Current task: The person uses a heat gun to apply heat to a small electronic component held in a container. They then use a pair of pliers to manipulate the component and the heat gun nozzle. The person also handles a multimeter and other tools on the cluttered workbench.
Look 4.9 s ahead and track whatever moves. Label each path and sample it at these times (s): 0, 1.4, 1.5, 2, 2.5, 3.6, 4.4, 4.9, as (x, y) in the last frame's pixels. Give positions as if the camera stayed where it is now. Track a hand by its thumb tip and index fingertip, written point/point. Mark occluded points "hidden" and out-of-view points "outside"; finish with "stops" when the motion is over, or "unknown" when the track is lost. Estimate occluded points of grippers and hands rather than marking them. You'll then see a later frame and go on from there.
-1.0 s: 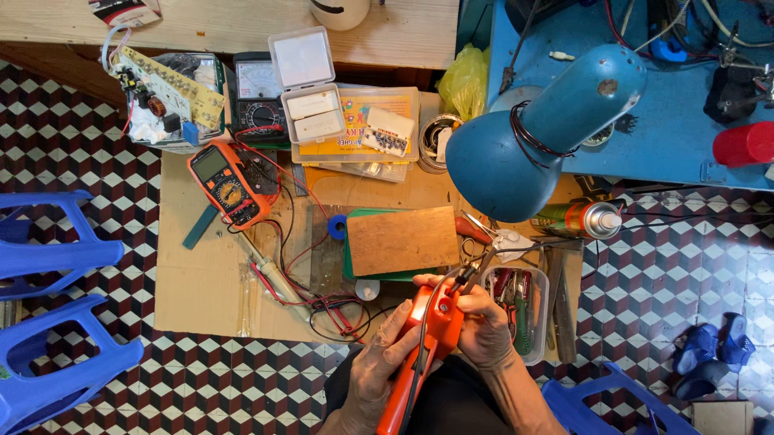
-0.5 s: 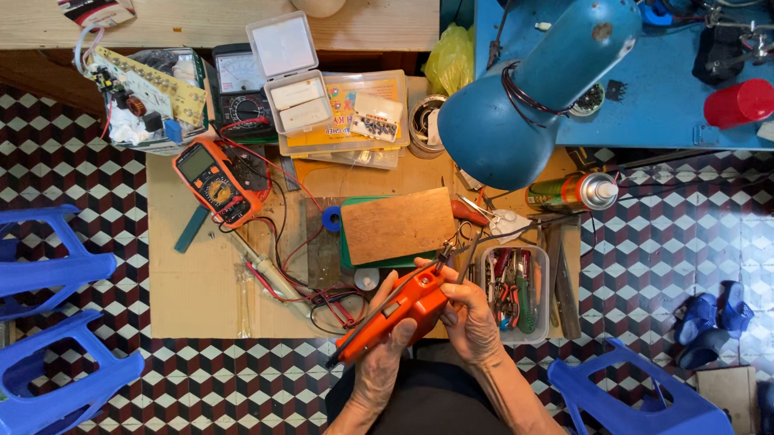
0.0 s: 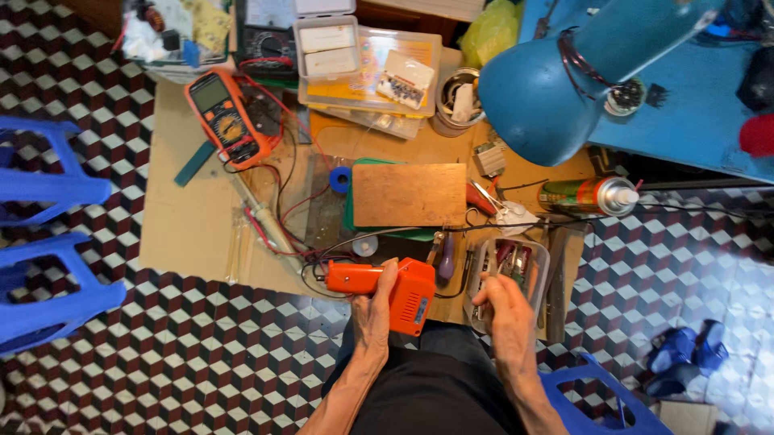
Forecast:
orange soldering gun: (392, 288) (410, 302) (412, 300) (409, 301) (413, 314) (422, 312) stops
thin metal file: hidden (454, 237) (447, 225) (448, 223) (473, 218) (443, 230) (439, 224) (455, 248)
left hand: (389, 270)/(395, 270) (410, 285)/(405, 275) (413, 285)/(406, 276) (415, 285)/(406, 275) (415, 308)/(421, 294) (435, 295)/(426, 281) (437, 302)/(430, 287) (437, 301)/(421, 282)
right hand: (492, 281)/(480, 273) (468, 259)/(461, 234) (464, 259)/(458, 233) (465, 255)/(458, 228) (482, 247)/(477, 228) (458, 268)/(451, 238) (459, 263)/(452, 236) (470, 277)/(463, 250)

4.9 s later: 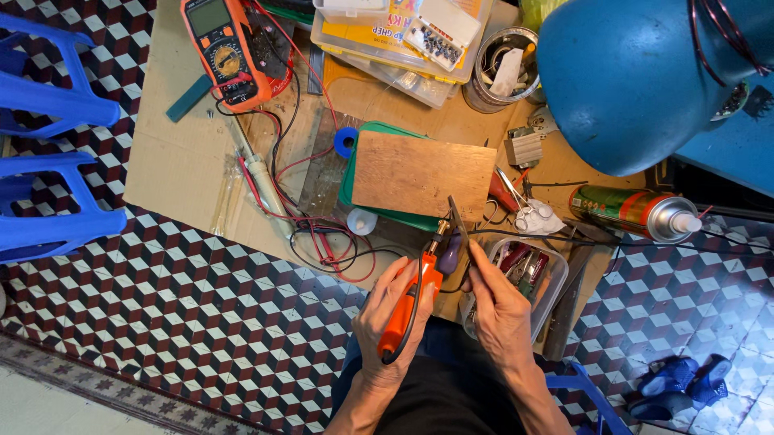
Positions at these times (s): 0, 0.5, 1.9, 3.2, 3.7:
thin metal file: (463, 234) (448, 215) (457, 224) (457, 222) (458, 212)
right hand: (473, 272)/(472, 239) (460, 265)/(455, 230) (468, 264)/(467, 232) (467, 266)/(466, 230) (467, 254)/(469, 219)

